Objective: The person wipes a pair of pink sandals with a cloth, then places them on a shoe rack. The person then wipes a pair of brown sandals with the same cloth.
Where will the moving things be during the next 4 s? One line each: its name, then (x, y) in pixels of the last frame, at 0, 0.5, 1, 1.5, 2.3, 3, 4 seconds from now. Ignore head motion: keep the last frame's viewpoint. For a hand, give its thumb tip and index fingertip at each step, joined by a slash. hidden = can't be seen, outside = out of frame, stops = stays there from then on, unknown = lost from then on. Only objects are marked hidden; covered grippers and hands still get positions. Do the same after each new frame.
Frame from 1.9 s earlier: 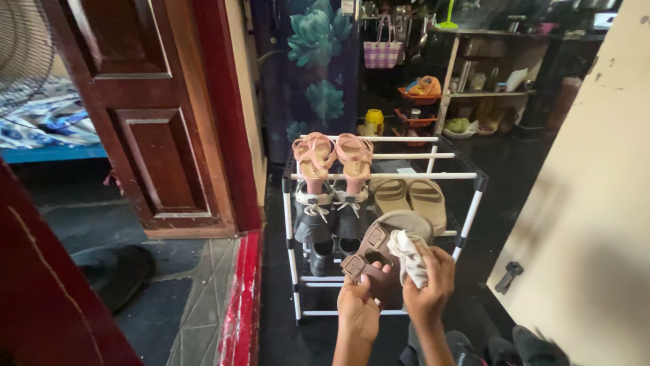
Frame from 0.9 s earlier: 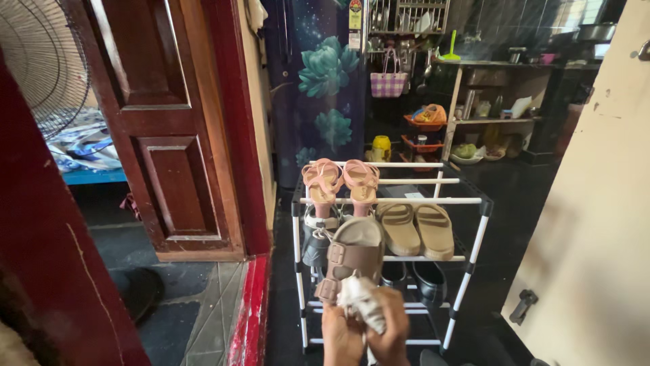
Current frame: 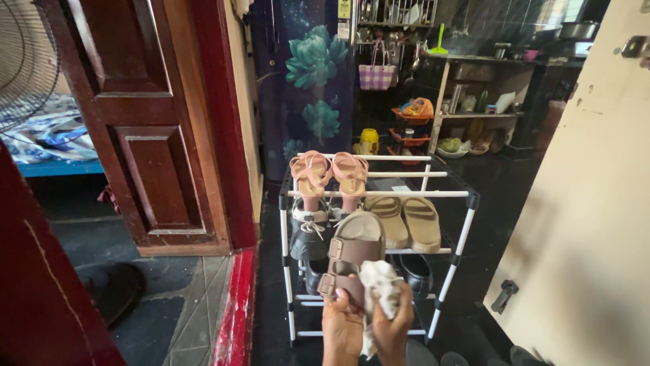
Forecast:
brown double-buckle sandal: (352, 263) (353, 262) (326, 257) (345, 256) (362, 275) (364, 267) (339, 274)
white cloth: (380, 288) (389, 285) (354, 304) (369, 293) (387, 280) (406, 270) (356, 300)
left hand: (340, 287)/(337, 275) (340, 288)/(338, 274) (313, 284)/(314, 271) (330, 285)/(332, 271) (345, 288)/(351, 279) (351, 288)/(340, 267) (328, 280)/(345, 275)
right hand: (379, 292)/(391, 278) (387, 288)/(399, 272) (357, 307)/(364, 291) (366, 301)/(380, 285) (393, 289)/(396, 264) (402, 279)/(416, 263) (358, 312)/(357, 294)

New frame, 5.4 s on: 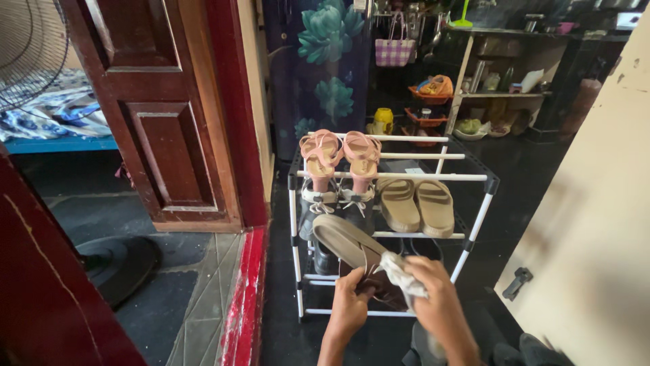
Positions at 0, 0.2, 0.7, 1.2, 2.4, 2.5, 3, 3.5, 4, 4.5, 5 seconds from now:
brown double-buckle sandal: (368, 263) (371, 263) (364, 258) (348, 258) (359, 261) (361, 261) (374, 254) (366, 255) (383, 270) (406, 272) (408, 269)
white cloth: (402, 278) (428, 286) (414, 293) (374, 276) (391, 276) (385, 294) (418, 265) (416, 270) (418, 262) (450, 255) (499, 259)
left hand: (375, 290)/(379, 276) (374, 288)/(377, 273) (369, 282)/(371, 268) (353, 278)/(351, 257) (373, 283)/(370, 262) (367, 281)/(364, 259) (378, 297)/(391, 279) (368, 290)/(380, 283) (400, 304)/(408, 300) (419, 311)/(427, 304) (412, 311)/(420, 301)
right hand: (410, 285)/(403, 265) (447, 292)/(431, 270) (425, 300)/(419, 278) (392, 298)/(380, 268) (388, 291)/(394, 268) (389, 305)/(386, 281) (419, 275)/(433, 255) (418, 280)/(427, 263) (420, 282)/(413, 258) (448, 277)/(454, 245) (488, 280)/(498, 249)

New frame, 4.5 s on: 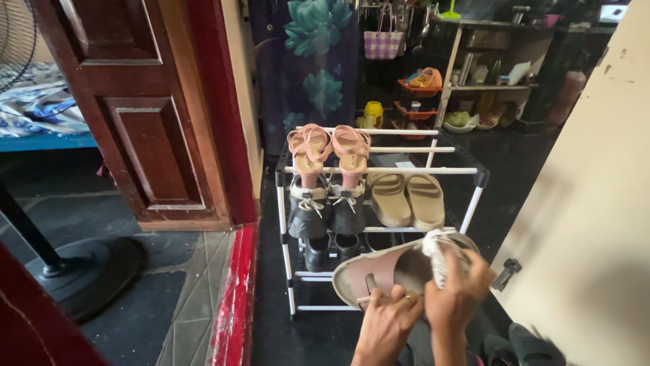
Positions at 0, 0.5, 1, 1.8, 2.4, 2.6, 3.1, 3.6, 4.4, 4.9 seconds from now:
brown double-buckle sandal: (396, 272) (399, 270) (398, 279) (361, 264) (347, 265) (347, 263) (373, 261) (372, 277) (400, 281) (386, 295)
white cloth: (441, 254) (489, 258) (446, 257) (407, 267) (424, 278) (430, 270) (421, 257) (407, 276) (436, 282) (426, 268)
left hand: (410, 312)/(418, 305) (403, 312)/(411, 302) (405, 316)/(410, 303) (378, 301)/(384, 282) (342, 280)/(335, 259) (333, 274)/(325, 265) (348, 282)/(351, 273) (352, 276)/(354, 270) (357, 306)/(345, 269) (348, 306)/(353, 291)
right hand: (439, 277)/(444, 244) (479, 279)/(488, 247) (451, 279)/(446, 256) (407, 277)/(415, 263) (423, 274)/(428, 260) (431, 274)/(442, 261) (394, 272)/(417, 252) (405, 283)/(402, 264) (426, 283)/(428, 271) (434, 275)/(435, 257)

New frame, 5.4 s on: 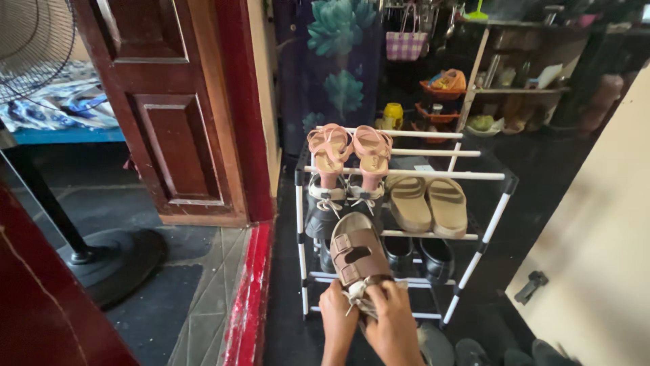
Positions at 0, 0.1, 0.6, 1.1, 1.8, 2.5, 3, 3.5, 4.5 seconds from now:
brown double-buckle sandal: (360, 264) (359, 263) (399, 283) (369, 269) (370, 274) (380, 288) (379, 287) (373, 274) (360, 272)
white cloth: (357, 294) (356, 295) (386, 311) (420, 329) (436, 278) (472, 278) (420, 328) (409, 272) (424, 293)
left hand: (351, 288)/(347, 287) (350, 288)/(344, 289) (373, 311)/(374, 305) (350, 296)/(352, 291) (345, 301)/(347, 281) (349, 310)/(352, 291) (350, 309)/(355, 296) (345, 298)/(344, 283) (335, 301)/(333, 279)
right hand: (367, 311)/(366, 286) (366, 317)/(362, 289) (386, 286)/(390, 269) (372, 313)/(365, 284) (466, 301)/(460, 277) (464, 290)/(483, 275) (420, 323)/(426, 313) (413, 294)/(411, 272) (418, 298)/(429, 287)

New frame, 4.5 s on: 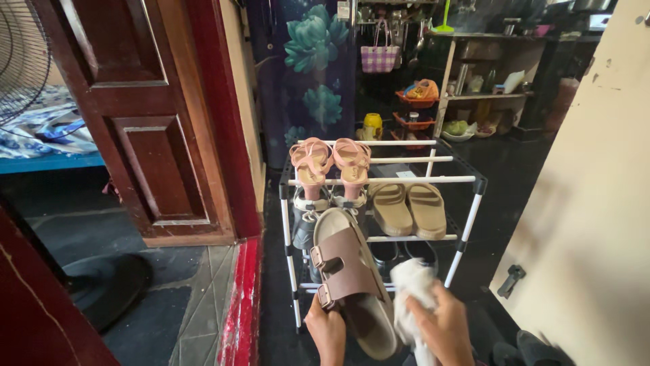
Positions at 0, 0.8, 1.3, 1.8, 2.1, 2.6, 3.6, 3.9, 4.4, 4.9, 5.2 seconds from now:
brown double-buckle sandal: (350, 278) (332, 274) (316, 275) (318, 283) (303, 285) (320, 283) (344, 268) (353, 263) (353, 265) (368, 267) (374, 272)
white cloth: (411, 292) (416, 301) (388, 301) (354, 314) (379, 306) (355, 314) (404, 291) (365, 297) (358, 307) (370, 300) (368, 299)
left hand: (328, 307)/(325, 287) (319, 294)/(319, 287) (318, 296)/(316, 288) (329, 300)/(328, 293) (316, 298)/(316, 296) (331, 300)/(334, 294) (332, 305)/(318, 282) (348, 302)/(330, 286) (348, 299)/(329, 285) (343, 303)/(334, 279) (348, 301)/(343, 282)
right hand: (406, 297)/(416, 286) (408, 305)/(413, 290) (382, 307)/(393, 298) (345, 322)/(351, 307) (374, 307)/(379, 292) (347, 319)/(355, 306) (400, 297)/(409, 288) (370, 310)/(375, 290) (364, 320)/(360, 301) (371, 309)/(383, 293) (372, 307)/(384, 297)

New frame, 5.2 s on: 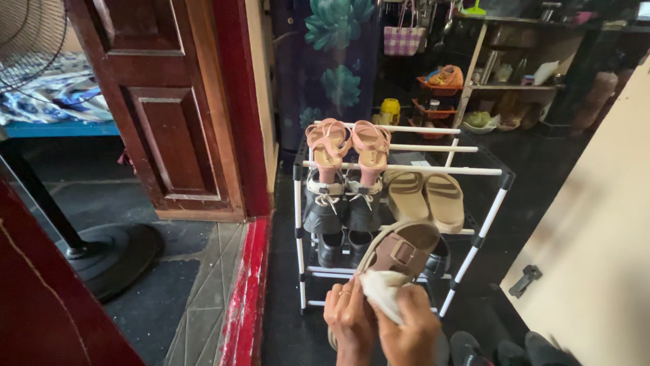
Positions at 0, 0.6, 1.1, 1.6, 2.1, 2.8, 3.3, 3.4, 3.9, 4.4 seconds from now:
brown double-buckle sandal: (391, 264) (395, 264) (391, 270) (401, 279) (404, 281) (408, 282) (402, 285) (403, 285) (395, 266) (401, 271)
white cloth: (383, 292) (398, 291) (422, 289) (441, 292) (446, 294) (434, 298) (424, 298) (431, 292) (399, 292) (418, 291)
left hand: (362, 293)/(358, 272) (360, 298)/(360, 278) (359, 294)/(351, 276) (372, 293)/(365, 279) (408, 307)/(403, 284) (402, 293)/(392, 268) (390, 287)/(388, 287) (385, 284)/(385, 288) (381, 286)/(381, 287) (389, 293)/(390, 292)
right hand: (387, 301)/(401, 291) (386, 294)/(402, 289) (416, 287)/(434, 281) (425, 292)/(432, 277) (429, 297)/(435, 284) (427, 303)/(425, 290) (419, 302)/(419, 287) (421, 295)/(429, 280) (401, 298)/(412, 284) (410, 293)/(422, 283)

